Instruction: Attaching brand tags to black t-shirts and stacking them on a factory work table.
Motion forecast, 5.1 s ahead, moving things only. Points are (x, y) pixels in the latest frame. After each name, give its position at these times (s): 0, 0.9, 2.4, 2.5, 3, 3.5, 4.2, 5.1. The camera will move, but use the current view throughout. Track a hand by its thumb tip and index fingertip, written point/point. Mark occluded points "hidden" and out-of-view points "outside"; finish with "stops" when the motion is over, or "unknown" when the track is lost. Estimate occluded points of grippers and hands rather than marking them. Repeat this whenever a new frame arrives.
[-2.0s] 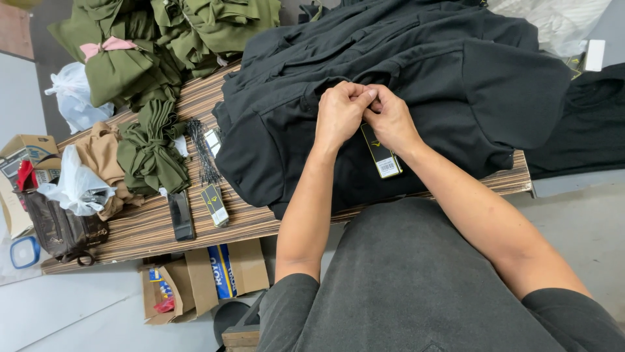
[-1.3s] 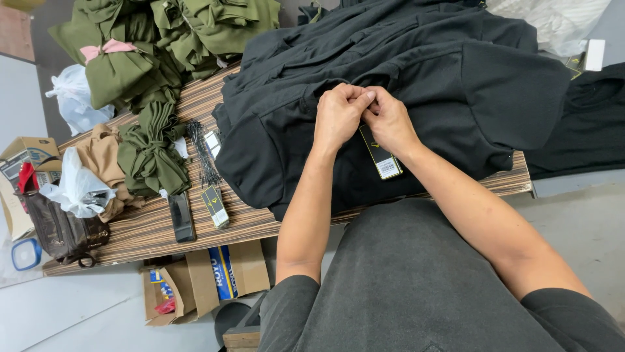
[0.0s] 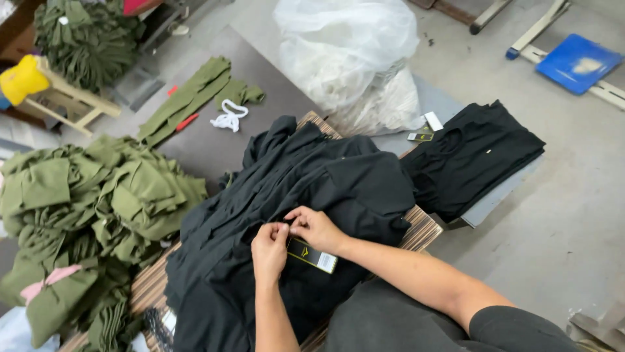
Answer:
black t-shirt: (303, 244) (302, 252) (511, 320) (529, 307) (564, 148) (493, 119) (463, 144) (463, 144)
black and yellow brand tag: (312, 255) (305, 251) (506, 303) (526, 278) hidden hidden hidden hidden
left hand: (285, 227)/(285, 230) (253, 287)/(245, 283) outside outside (444, 160)/(414, 150) (445, 181)/(436, 172) (476, 241)/(464, 239) outside
right hand: (291, 229)/(285, 217) (344, 214)/(340, 201) outside outside outside (592, 51)/(599, 53) (492, 205)/(490, 202) (411, 194)/(410, 189)

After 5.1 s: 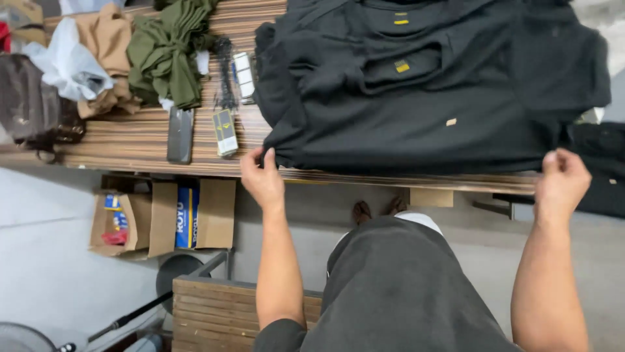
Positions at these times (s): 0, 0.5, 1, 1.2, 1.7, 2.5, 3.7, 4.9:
black t-shirt: (415, 112) (410, 111) (413, 97) (410, 100) (408, 109) stops
black and yellow brand tag: (226, 131) (226, 131) (226, 131) (226, 131) (226, 131) (217, 134) (317, 146) (314, 146)
white patterned tag card: (243, 74) (243, 74) (243, 74) (243, 74) (243, 74) (243, 74) (243, 74) (240, 62)
left hand: (268, 151)/(261, 150) (309, 87)/(308, 83) (309, 46)/(297, 48) (313, 52)/(300, 46) (210, 110)/(210, 114) (215, 132)/(213, 136) (256, 86)/(246, 88) (238, 65)/(233, 77)
right hand: (551, 152)/(553, 148) (516, 40)/(556, 6) (529, 12)/outside (435, 55)/(454, 24) (403, 131)/(409, 117) (345, 140)/(346, 136) (323, 135)/(327, 134) (320, 136)/(323, 134)

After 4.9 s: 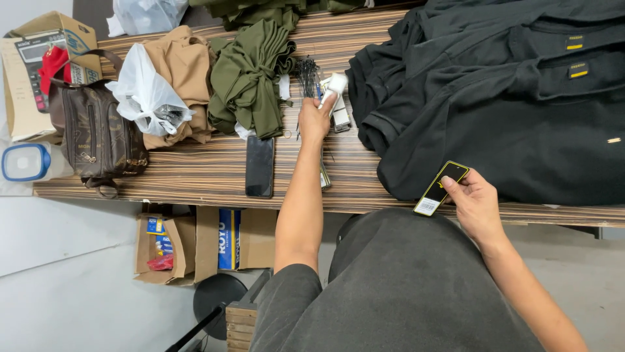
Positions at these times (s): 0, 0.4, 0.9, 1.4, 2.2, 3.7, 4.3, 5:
black and yellow brand tag: (440, 189) (441, 189) (413, 208) (427, 205) (438, 204) (489, 232) (562, 254) (583, 259)
white patterned tag card: (334, 91) (331, 99) (413, 204) (430, 193) (437, 198) (483, 246) (533, 268) (544, 277)
thin black tag string: hidden hidden hidden hidden (295, 116) (483, 194) (570, 220) (599, 242)
left hand: (335, 95)/(322, 106) (329, 97)/(328, 104) (405, 206)/(411, 196) (329, 140)/(346, 130) (296, 114)/(289, 120) (473, 183)/(465, 177) (569, 218)/(567, 214) (592, 242)/(603, 248)
right hand: (447, 178)/(446, 174) (447, 179)/(446, 175) (423, 211)/(410, 202) (430, 201)/(436, 193) (443, 194)/(460, 178) (476, 223)/(478, 208) (526, 237)/(528, 222) (551, 237)/(543, 229)

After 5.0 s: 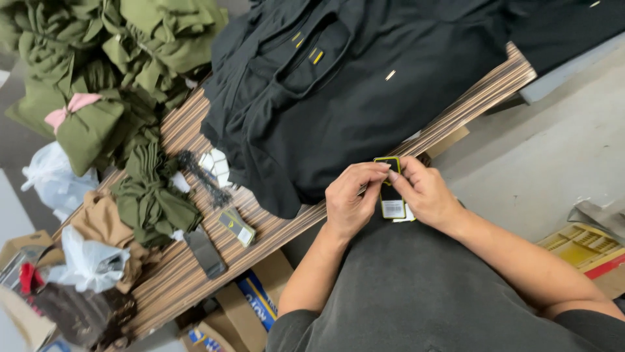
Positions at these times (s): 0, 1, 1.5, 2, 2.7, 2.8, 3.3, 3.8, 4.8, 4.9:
black and yellow brand tag: (391, 189) (361, 202) (364, 189) (397, 164) (412, 151) (410, 152) (402, 153) (400, 144) (376, 96) (371, 97)
white patterned tag card: (406, 208) (371, 218) hidden hidden (416, 137) (413, 140) (416, 153) (415, 148) hidden hidden
thin black tag string: (385, 172) (358, 175) (353, 161) (381, 131) (382, 165) (378, 179) (388, 131) (385, 122) (345, 79) (333, 82)
left hand: (385, 173)/(386, 177) (355, 177)/(354, 176) (351, 170)/(352, 168) (375, 139)/(378, 139) (401, 140)/(399, 138) (399, 140)/(396, 137) (389, 135)/(380, 130) (385, 130)/(378, 120) (318, 105)/(313, 101) (304, 105)/(291, 103)
right hand: (394, 172)/(388, 168) (362, 181)/(354, 185) (367, 146)/(347, 166) (389, 136)/(382, 130) (416, 122)/(409, 109) (415, 127)/(405, 113) (404, 137)/(395, 113) (402, 127)/(392, 108) (354, 62)/(350, 66) (353, 63)/(351, 65)

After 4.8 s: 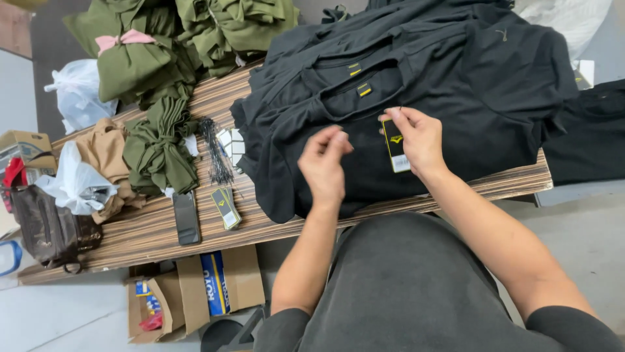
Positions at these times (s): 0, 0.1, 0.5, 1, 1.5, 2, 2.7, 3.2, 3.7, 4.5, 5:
black t-shirt: (400, 132) (400, 132) (400, 132) (400, 132) (400, 132) (400, 132) (395, 136) (402, 135) (408, 140) (392, 133) (388, 138)
black and yellow brand tag: (396, 146) (392, 144) (393, 147) (385, 149) (386, 146) (383, 146) (389, 145) stops
white patterned tag card: hidden hidden hidden hidden hidden hidden (380, 118) (377, 117) (396, 142) hidden hidden
thin black tag string: (376, 119) (364, 118) (365, 116) (362, 115) (368, 112) (370, 111) (363, 99) (365, 99) (361, 102) (360, 104) (360, 107)
left hand: (343, 133)/(339, 127) (330, 127)/(319, 121) (336, 114)/(324, 118) (338, 115)/(331, 114) (345, 119)/(330, 110) (353, 116)/(349, 115) (354, 102)/(350, 99) (359, 105)/(347, 99) (351, 102)/(347, 99) stops
right hand: (389, 107)/(385, 110) (388, 108)/(386, 108) (392, 111)/(388, 112) (387, 116)/(385, 107) (391, 107)/(388, 104) (393, 105)/(389, 107) (374, 90)/(375, 89) (367, 89)/(369, 90) (370, 85)/(369, 94) (359, 90)/(366, 90) (361, 92)/(366, 95)

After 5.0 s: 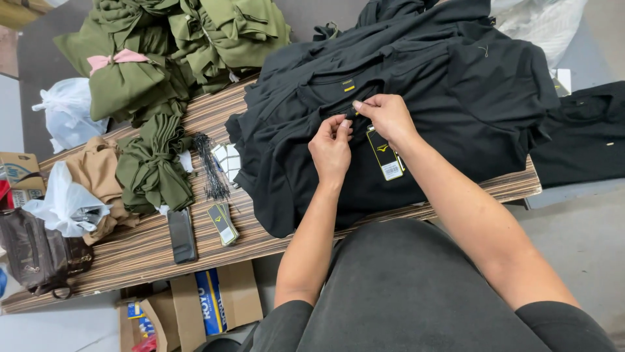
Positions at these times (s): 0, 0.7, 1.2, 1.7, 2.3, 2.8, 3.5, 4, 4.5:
black and yellow brand tag: (385, 154) (386, 156) (386, 157) (386, 158) (387, 157) (387, 158) (385, 160) (383, 168) (389, 164)
thin black tag string: (355, 121) (356, 124) (359, 124) (359, 124) (359, 122) (362, 125) (355, 116) (364, 109) (370, 112)
left hand: (344, 121)/(345, 117) (346, 122)/(345, 116) (347, 125)/(341, 118) (353, 125)/(342, 120) (356, 123)/(348, 120) (359, 126)/(349, 120) (350, 117)/(347, 112) (367, 107)/(364, 106) (369, 104)/(369, 109)
right hand: (355, 106)/(361, 109) (357, 102)/(362, 113) (357, 102)/(362, 115) (357, 102)/(363, 115) (355, 104)/(360, 114) (359, 114)/(363, 115) (357, 117)/(360, 116) (356, 112)/(356, 113) (373, 109)/(366, 121)

